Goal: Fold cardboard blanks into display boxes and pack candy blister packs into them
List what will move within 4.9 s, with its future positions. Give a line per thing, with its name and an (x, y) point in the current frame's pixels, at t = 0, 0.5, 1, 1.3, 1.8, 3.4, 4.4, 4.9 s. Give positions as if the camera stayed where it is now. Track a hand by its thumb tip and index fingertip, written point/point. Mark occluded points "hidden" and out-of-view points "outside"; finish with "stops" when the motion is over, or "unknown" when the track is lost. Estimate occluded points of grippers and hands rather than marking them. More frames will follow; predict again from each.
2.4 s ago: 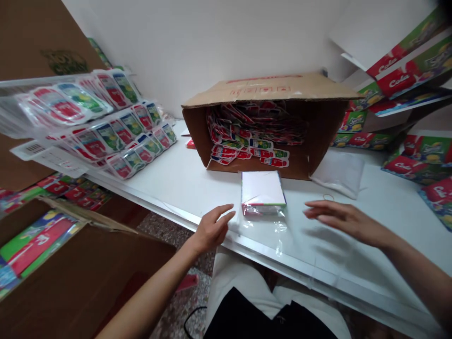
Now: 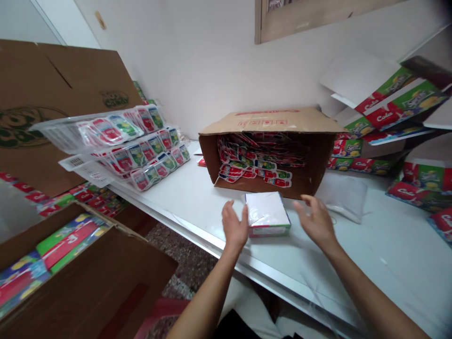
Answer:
plastic-wrapped Cola/Sprite display box: (267, 213) (268, 217) (170, 261) outside outside outside outside outside
left hand: (245, 210)/(237, 205) (243, 212)/(245, 210) (86, 316)/(154, 261) unknown
right hand: (290, 208)/(295, 201) (281, 216)/(276, 216) (198, 254)/(193, 246) (86, 261)/(91, 240) (83, 280)/(79, 260) outside outside (90, 244)/(115, 227)

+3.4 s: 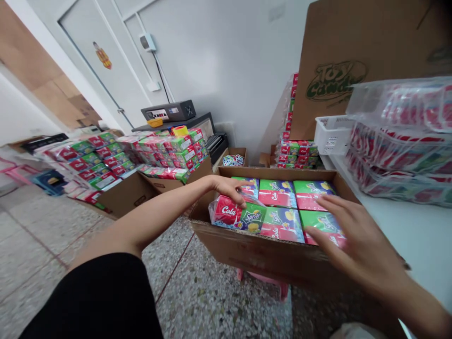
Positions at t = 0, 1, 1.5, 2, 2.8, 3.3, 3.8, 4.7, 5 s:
plastic-wrapped Cola/Sprite display box: (239, 215) (229, 217) (233, 214) (233, 214) hidden hidden hidden hidden hidden
left hand: (243, 209)/(253, 185) (224, 204)/(224, 208) (236, 201)/(233, 206) (241, 193)/(236, 202) outside unknown
right hand: (304, 232)/(307, 202) (257, 223)/(254, 221) (347, 215)/(354, 208) (339, 215)/(341, 208) unknown

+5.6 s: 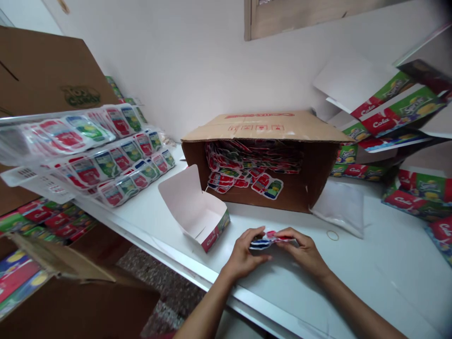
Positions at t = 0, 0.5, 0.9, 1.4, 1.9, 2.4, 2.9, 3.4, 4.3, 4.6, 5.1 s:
stack of candy blister packs: (272, 240) (264, 238) (262, 235) (262, 236) (260, 235) (267, 241) (263, 240) (266, 242) stops
left hand: (272, 257)/(265, 229) (263, 242)/(259, 235) (261, 242)/(259, 240) (258, 242)/(257, 240) (263, 247)/(253, 220) (260, 248)/(265, 242) (259, 247)/(261, 240) (263, 248)/(266, 244) (263, 252)/(264, 245) (263, 250)/(246, 216) (261, 253)/(265, 245)
right hand: (279, 244)/(276, 236) (258, 194)/(261, 185) (268, 195)/(269, 194) (267, 214)/(271, 223) (267, 240)/(265, 238) (242, 166)/(244, 159) (227, 157)/(227, 156) (285, 195)/(275, 187) (276, 196)/(274, 197) (274, 236)/(280, 246) (282, 212)/(285, 201)

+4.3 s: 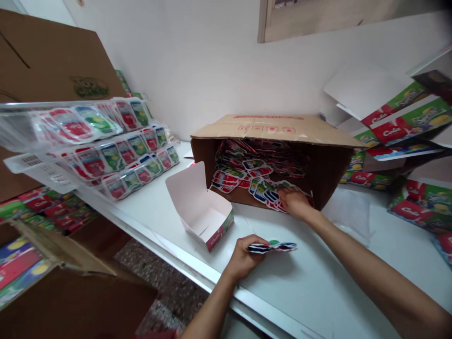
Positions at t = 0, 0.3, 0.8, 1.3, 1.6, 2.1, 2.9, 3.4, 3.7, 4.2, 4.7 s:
left hand: (268, 254)/(270, 246) (268, 251)/(252, 216) (266, 254)/(271, 246) (265, 255)/(266, 242) (266, 256)/(266, 236) (263, 254)/(265, 245) (264, 256)/(266, 243) (269, 262)/(270, 242) (268, 259)/(266, 241) (269, 261)/(267, 239) (268, 259)/(249, 217)
right hand: (282, 198)/(279, 199) (282, 238)/(287, 248) (287, 214)/(290, 204) (281, 237)/(285, 245) (279, 207)/(276, 210) (279, 217)/(282, 226) (282, 223)/(278, 228) (278, 212)/(279, 199) unknown

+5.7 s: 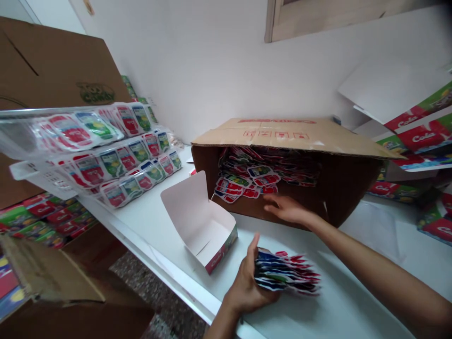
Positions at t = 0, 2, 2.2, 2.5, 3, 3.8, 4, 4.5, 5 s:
stack of candy blister packs: (286, 272) hidden hidden (295, 271) (298, 270) (299, 264) (299, 264) (285, 242) (293, 232)
right hand: (268, 207)/(264, 204) (260, 183)/(257, 181) (270, 195)/(266, 196) (292, 246)/(286, 256) (270, 193)/(265, 192) (298, 235)/(295, 243) (297, 227)/(288, 231) (320, 213)/(294, 213) (296, 262)/(305, 215)

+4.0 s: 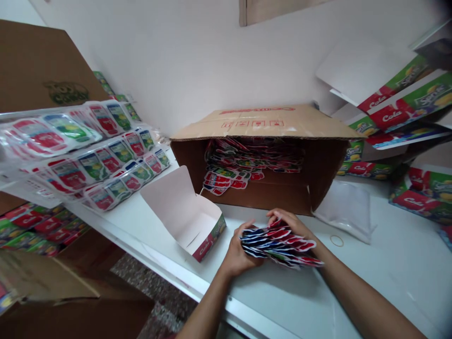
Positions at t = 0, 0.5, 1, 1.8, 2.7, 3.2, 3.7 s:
stack of candy blister packs: (279, 245) (267, 227) (271, 217) (266, 222) (271, 233) (264, 240) (262, 241)
left hand: (266, 262)/(252, 221) (268, 247)/(254, 219) (273, 246)/(252, 208) (269, 252)/(252, 216) (269, 269)/(252, 221) (261, 261)/(253, 229) (260, 261)/(252, 227)
right hand: (277, 212)/(270, 217) (298, 198)/(276, 200) (274, 243)/(284, 200) (273, 239)/(277, 211) (276, 260)/(277, 218) (287, 213)/(270, 206) (257, 188)/(258, 192)

